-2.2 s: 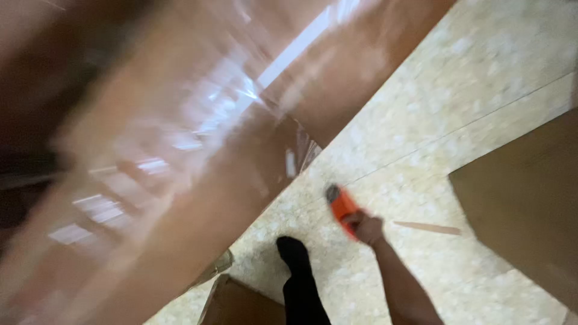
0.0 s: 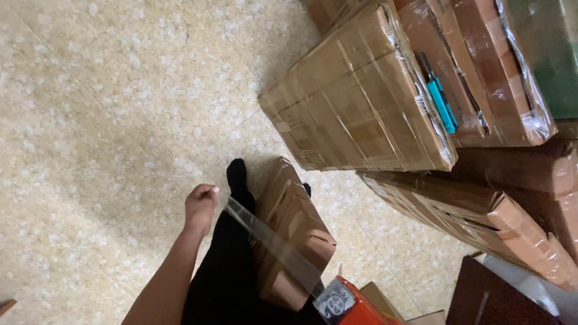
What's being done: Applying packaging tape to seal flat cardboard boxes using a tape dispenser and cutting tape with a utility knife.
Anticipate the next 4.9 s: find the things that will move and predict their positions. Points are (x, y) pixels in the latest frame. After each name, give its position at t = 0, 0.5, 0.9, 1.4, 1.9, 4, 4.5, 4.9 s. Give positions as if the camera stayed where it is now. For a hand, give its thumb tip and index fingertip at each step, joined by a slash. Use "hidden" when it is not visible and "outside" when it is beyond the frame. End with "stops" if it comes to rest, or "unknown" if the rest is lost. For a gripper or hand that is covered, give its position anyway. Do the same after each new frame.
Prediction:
orange tape dispenser: hidden hidden hidden (363, 290) (346, 263) hidden hidden hidden
flat brown cardboard box printed TOUCH: (291, 237) (292, 233) (308, 217) (333, 216) (351, 234) (284, 253) (281, 236) (283, 256)
left hand: (221, 195)/(221, 193) (279, 193)/(266, 186) (352, 248)/(335, 254) (336, 252)/(321, 253) (321, 253)/(313, 257) (238, 278)/(243, 278) (250, 224)/(247, 225) (263, 229)/(256, 209)

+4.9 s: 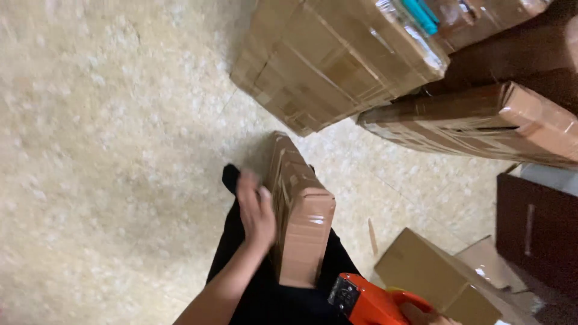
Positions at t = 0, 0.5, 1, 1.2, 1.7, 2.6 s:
orange tape dispenser: hidden (380, 276) (357, 253) (353, 246) (353, 249) (390, 286)
flat brown cardboard box printed TOUCH: (299, 212) (295, 207) (300, 227) (306, 225) (275, 219) (301, 211)
left hand: (269, 192)/(257, 176) (326, 270)/(316, 261) (308, 297)/(297, 291) (317, 294)/(306, 290) (303, 281)/(303, 257) (322, 296)/(296, 282)

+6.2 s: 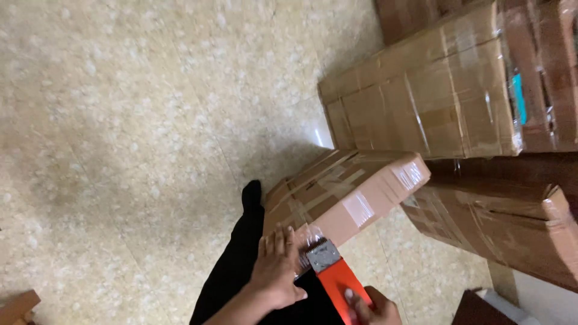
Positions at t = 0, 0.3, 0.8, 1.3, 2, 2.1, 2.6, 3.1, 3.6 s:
orange tape dispenser: (340, 281) (331, 272) (320, 284) (306, 263) (298, 261) (297, 262) (329, 307) (329, 316) outside
flat brown cardboard box printed TOUCH: (339, 199) (342, 202) (333, 200) (312, 210) (275, 197) (277, 196) (277, 195) (309, 216) (349, 240)
left hand: (305, 292)/(289, 228) (292, 266)/(288, 216) (279, 258)/(282, 206) (263, 271)/(262, 217) (241, 275)/(253, 255) (252, 268)/(265, 251) (246, 263)/(270, 248) (325, 253)/(332, 229) (325, 308)/(322, 294)
right hand: (350, 290)/(353, 300) (339, 280)/(342, 289) (326, 296)/(333, 278) (310, 269)/(315, 258) (301, 270)/(302, 257) (302, 271)/(302, 260) (318, 279)/(316, 279) (336, 318)/(329, 324) outside

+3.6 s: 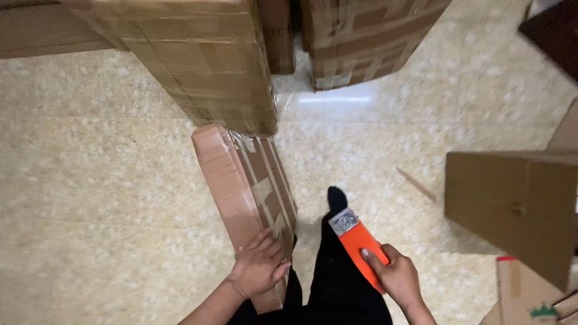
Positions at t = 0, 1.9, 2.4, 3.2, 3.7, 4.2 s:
orange tape dispenser: (359, 246) hidden hidden (363, 260) (327, 255) (325, 250)
flat brown cardboard box printed TOUCH: (248, 208) (308, 163) (248, 188) (239, 210) (223, 219) (211, 214)
left hand: (288, 268)/(282, 260) (266, 235)/(265, 235) (226, 251)/(232, 233) (283, 282)/(276, 276) (273, 310)/(271, 303) (295, 294)/(297, 271)

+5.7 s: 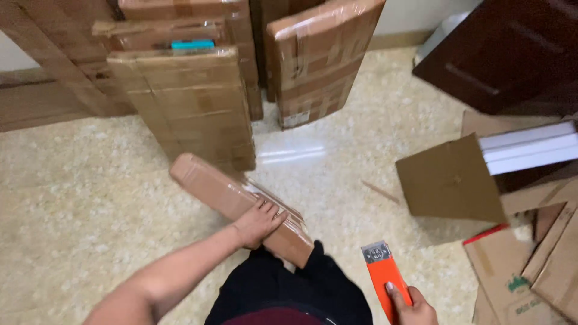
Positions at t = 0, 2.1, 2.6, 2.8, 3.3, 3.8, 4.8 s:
orange tape dispenser: (387, 279) hidden hidden hidden (253, 256) (360, 258) (347, 212)
flat brown cardboard box printed TOUCH: (244, 206) (265, 226) (258, 223) (263, 217) (237, 214) (240, 226) (257, 244)
left hand: (260, 242)/(285, 212) (151, 222)/(152, 221) (201, 208)/(190, 210) (208, 206)/(213, 208) (161, 230)/(174, 236) (129, 248)/(141, 254) (160, 278)/(156, 285)

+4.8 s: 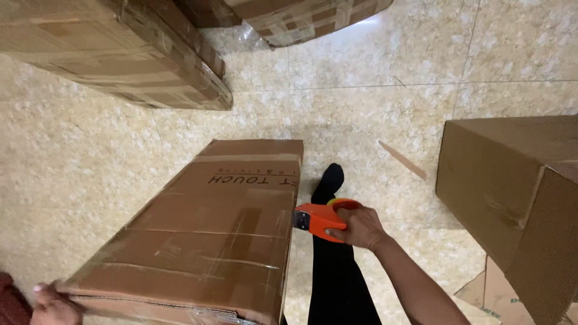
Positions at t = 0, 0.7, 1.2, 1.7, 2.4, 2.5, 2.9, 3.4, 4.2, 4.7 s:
orange tape dispenser: (324, 221) (327, 219) (327, 228) (327, 236) (272, 272) (270, 270) (269, 267) (208, 248) (210, 226) (215, 220)
flat brown cardboard box printed TOUCH: (208, 237) (213, 227) (213, 229) (216, 231) (203, 234) (203, 234) (203, 234) (203, 234) (246, 224) hidden
left hand: (81, 282)/(87, 277) (294, 262)/(299, 232) (171, 244)/(146, 228) (194, 208)/(180, 196) (204, 233)/(212, 239) (186, 230)/(193, 237) (161, 271)/(176, 265) (165, 223)/(172, 222) (183, 249)/(189, 239) unknown
right hand: (327, 233)/(335, 214) (322, 222)/(340, 218) unknown

